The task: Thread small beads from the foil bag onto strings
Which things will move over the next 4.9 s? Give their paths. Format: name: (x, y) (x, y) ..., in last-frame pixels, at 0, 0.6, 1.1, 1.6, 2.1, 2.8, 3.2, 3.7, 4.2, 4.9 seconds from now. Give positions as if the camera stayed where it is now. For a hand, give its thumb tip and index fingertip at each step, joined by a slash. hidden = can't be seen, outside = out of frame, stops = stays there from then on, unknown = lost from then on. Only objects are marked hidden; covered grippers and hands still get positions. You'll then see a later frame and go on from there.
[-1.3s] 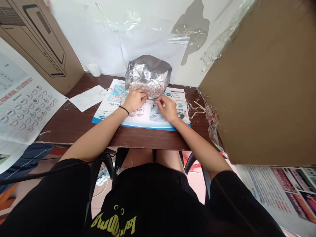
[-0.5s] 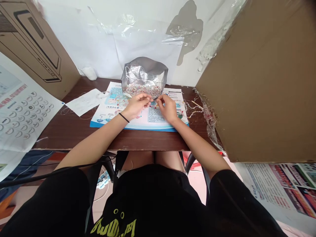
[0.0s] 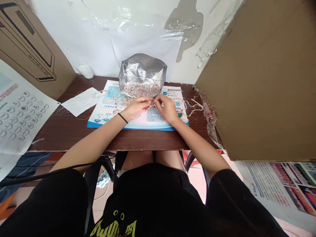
left hand: (152, 104)/(153, 101) (153, 103)/(152, 101) (154, 102)/(153, 103) (155, 101)/(152, 105) (135, 82)/(134, 90) (129, 87)/(126, 90) (128, 85)/(127, 86) (153, 97)/(150, 101) (140, 92)/(140, 95) (139, 93)/(139, 93)
right hand: (156, 100)/(155, 104) (156, 101)/(154, 104) (154, 102)/(153, 104) (154, 104)/(151, 104) (163, 98)/(160, 99) (176, 95)/(173, 95) (176, 97)/(172, 97) (154, 99)/(152, 97) (155, 102)/(155, 104) (155, 103)/(153, 104)

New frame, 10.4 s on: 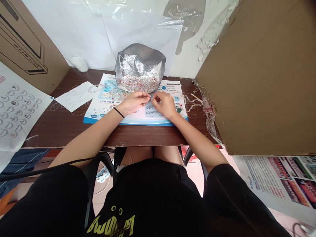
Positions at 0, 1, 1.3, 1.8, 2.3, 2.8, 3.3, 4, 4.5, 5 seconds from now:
left hand: (152, 100)/(149, 97) (152, 97)/(149, 98) (146, 85)/(142, 91) (136, 86)/(135, 89) (117, 68)/(116, 77) (154, 98)/(150, 101) (151, 96)/(149, 99) (131, 86)/(132, 89) (133, 91)/(134, 92) (148, 98)/(149, 96)
right hand: (154, 99)/(153, 102) (151, 99)/(149, 98) (156, 97)/(154, 98) (169, 91)/(167, 92) (174, 93)/(171, 92) (158, 89)/(155, 89) (148, 99)/(147, 95) (151, 97)/(151, 101) (152, 98)/(152, 101) (156, 94)/(155, 97)

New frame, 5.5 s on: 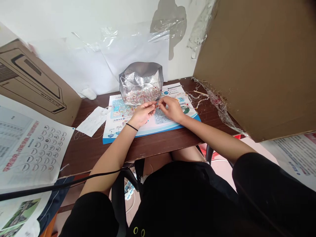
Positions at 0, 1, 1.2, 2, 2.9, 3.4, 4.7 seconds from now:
thin string with small beads: (157, 105) (157, 105) (157, 105) (157, 105) (157, 105) (156, 106) (161, 101)
left hand: (155, 106)/(156, 103) (157, 106)/(156, 104) (158, 106)/(156, 104) (158, 105)/(156, 104) (159, 105)/(157, 105) (159, 103)/(157, 106) (145, 103)/(145, 105)
right hand: (160, 104)/(159, 107) (159, 104)/(159, 106) (159, 104)/(160, 106) (159, 104)/(159, 107) (158, 104)/(158, 107) (156, 106)/(156, 106) (178, 91)/(177, 92)

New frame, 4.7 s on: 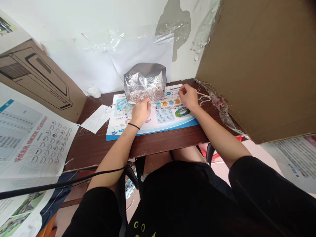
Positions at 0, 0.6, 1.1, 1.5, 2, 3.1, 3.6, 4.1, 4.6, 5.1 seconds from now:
thin string with small beads: (164, 101) (161, 104) (162, 105) (160, 107) (159, 107) (156, 108) (157, 106) (161, 105) stops
left hand: (148, 102)/(148, 105) (137, 90)/(140, 98) (162, 107)/(162, 109) (158, 105)/(159, 109) (158, 105)/(157, 109) (144, 103)/(143, 103) (150, 98)/(151, 98) (160, 105)/(160, 103) stops
right hand: (180, 92)/(180, 93) (184, 95)/(181, 96) (161, 102)/(160, 102) (159, 108)/(159, 106) (160, 106)/(157, 107) (160, 107)/(157, 110) (162, 104)/(160, 107) (163, 102)/(161, 104) stops

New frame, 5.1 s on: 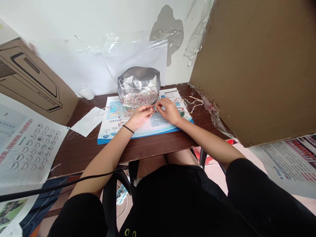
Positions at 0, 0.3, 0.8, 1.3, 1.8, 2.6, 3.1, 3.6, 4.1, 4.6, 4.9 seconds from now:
left hand: (154, 110)/(153, 107) (155, 108)/(153, 107) (155, 107)/(154, 108) (156, 107)/(154, 109) (155, 107)/(154, 109) (156, 106)/(154, 111) (138, 97)/(138, 103) (135, 100)/(134, 102) (148, 105)/(149, 110) (153, 109)/(153, 113) (152, 109)/(153, 113)
right hand: (156, 105)/(155, 109) (156, 106)/(155, 109) (156, 106)/(154, 109) (156, 106)/(154, 109) (156, 106)/(154, 109) (154, 109)/(153, 110) (162, 105)/(160, 107) (173, 100)/(169, 100) (167, 99)/(164, 100) (154, 112)/(154, 112) (155, 111)/(154, 112)

